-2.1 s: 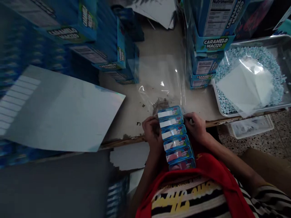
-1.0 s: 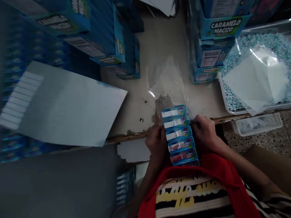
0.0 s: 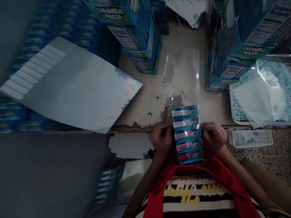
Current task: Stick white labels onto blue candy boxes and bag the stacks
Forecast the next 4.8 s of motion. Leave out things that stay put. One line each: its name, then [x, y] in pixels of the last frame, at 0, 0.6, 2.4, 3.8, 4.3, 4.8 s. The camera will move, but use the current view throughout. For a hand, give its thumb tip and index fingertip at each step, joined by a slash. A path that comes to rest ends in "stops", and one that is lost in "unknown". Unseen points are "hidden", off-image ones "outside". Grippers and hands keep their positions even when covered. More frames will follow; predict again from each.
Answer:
display tray of blue candy boxes: [187, 135] [185, 134] [186, 134] [187, 123] [186, 98] [184, 97]
clear plastic bag: [183, 94] [181, 108] [184, 120] [187, 120] [185, 94] [184, 93]
left hand: [169, 124]/[171, 124] [170, 132]/[172, 131] unknown
right hand: [203, 126]/[200, 129] [201, 131]/[200, 135] [203, 143]/[207, 133] [205, 139]/[206, 144] [202, 115]/[200, 115] [198, 112]/[196, 110]

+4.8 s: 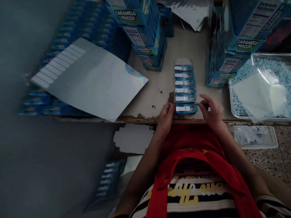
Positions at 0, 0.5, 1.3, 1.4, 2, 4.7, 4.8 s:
display tray of blue candy boxes: [186, 90] [186, 91] [183, 90] [185, 91] [188, 92] [195, 55] [195, 55]
clear plastic bag: [185, 86] [186, 88] [183, 88] [185, 88] [187, 88] [195, 54] [195, 54]
display tray of blue candy boxes: [129, 10] [129, 10] [129, 10] [129, 10] [129, 10] [129, 10] outside
right hand: [198, 104]/[196, 103] [197, 105]/[192, 101] [195, 104]/[195, 109] [196, 109]/[195, 111] [193, 114]/[195, 100] [179, 64]/[171, 49] [174, 83]/[161, 73]

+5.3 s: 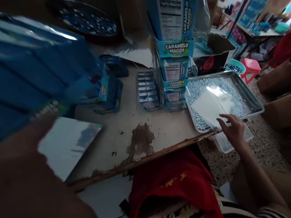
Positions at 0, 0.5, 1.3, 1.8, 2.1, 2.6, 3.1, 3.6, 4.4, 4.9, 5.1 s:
display tray of blue candy boxes: [85, 117] [135, 160] [154, 169] [153, 168] [153, 168] [148, 169] [145, 170] [148, 168] [150, 163] stops
clear plastic bag: hidden [214, 106] [143, 112] [147, 121] [147, 124] [137, 121] [132, 113] [130, 114] [131, 111] [137, 110] [140, 103]
right hand: [215, 119]/[216, 116] [212, 122]/[211, 123] [122, 138]/[138, 135] [145, 130]/[153, 127] [164, 134]/[166, 136] [159, 140]/[158, 145] [154, 148]/[152, 149] [156, 150]/[151, 146] [158, 138]/[153, 139] [158, 141]/[155, 143] [159, 140]/[158, 140]

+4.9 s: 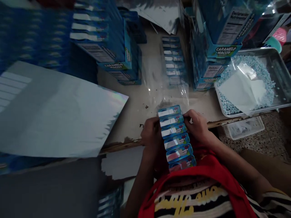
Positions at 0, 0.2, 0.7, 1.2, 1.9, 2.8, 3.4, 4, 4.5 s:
display tray of blue candy boxes: [176, 138] [176, 139] [178, 137] [181, 135] [177, 139] [174, 143] [175, 142] [178, 143] [181, 141]
clear plastic bag: [166, 85] [169, 77] [179, 72] [169, 81] [163, 85] [157, 83] [156, 90] [170, 97] [171, 100]
left hand: [161, 123]/[160, 121] [161, 121]/[158, 118] [159, 121]/[145, 115] [157, 113]/[159, 117] [160, 118]/[160, 122] [162, 115]/[161, 119] [157, 126]/[160, 128] [160, 131]/[158, 131] [164, 132]/[165, 132]
right hand: [186, 120]/[183, 121] [186, 118]/[185, 118] [186, 118]/[184, 124] [185, 116]/[185, 119] [183, 113]/[181, 117] [186, 112]/[184, 109] [186, 118]/[184, 121] [188, 126]/[191, 132] [191, 128]/[192, 132]

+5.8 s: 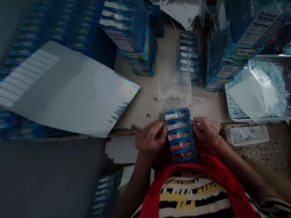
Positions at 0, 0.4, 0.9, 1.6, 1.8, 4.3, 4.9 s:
display tray of blue candy boxes: [181, 136] [178, 135] [178, 134] [182, 140] [181, 135] [192, 32] [192, 32]
clear plastic bag: [176, 94] [173, 89] [174, 94] [182, 128] [182, 130] [192, 29] [192, 29]
display tray of blue candy boxes: [125, 28] [125, 28] [125, 28] [125, 28] [125, 28] [166, 125] [176, 136]
clear plastic bag: hidden hidden hidden hidden hidden [256, 95] outside
left hand: [165, 125]/[163, 123] [165, 135]/[166, 134] [163, 127]/[163, 133] [174, 159]/[172, 159] [174, 163]/[174, 164] [180, 148]/[150, 138] [179, 162]/[174, 141]
right hand: [193, 121]/[192, 121] [193, 131]/[191, 130] [192, 126]/[193, 130] [204, 162]/[210, 164] [204, 164]/[208, 164] [248, 112]/[249, 111] outside

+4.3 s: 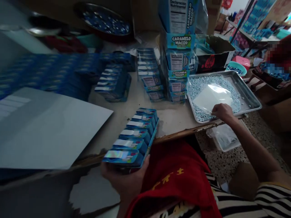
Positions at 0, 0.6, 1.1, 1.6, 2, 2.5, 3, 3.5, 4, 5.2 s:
display tray of blue candy boxes: [132, 139] [147, 150] [148, 149] [148, 149] [148, 149] [135, 147] [138, 148] [142, 149] [145, 150] [152, 153]
clear plastic bag: [214, 99] [238, 86] [110, 92] [124, 103] [124, 107] [114, 103] [114, 103] [123, 106] [128, 116] [147, 146]
left hand: [149, 160]/[109, 153] [147, 175]/[147, 156] [123, 171]/[132, 161] [132, 127]/[131, 130] [120, 133]/[123, 135] [107, 133]/[110, 136] [113, 148]/[112, 148] [122, 140]/[125, 142] [130, 151]/[132, 153] [148, 170]/[149, 151]
right hand: [213, 114]/[214, 113] [222, 95]/[224, 94] [136, 121]/[135, 122] [148, 123]/[148, 122] [153, 122]/[152, 124] [142, 124]/[142, 127] [145, 135]/[137, 135] [151, 128]/[145, 128] [152, 136]/[150, 140] [164, 165]/[163, 144]

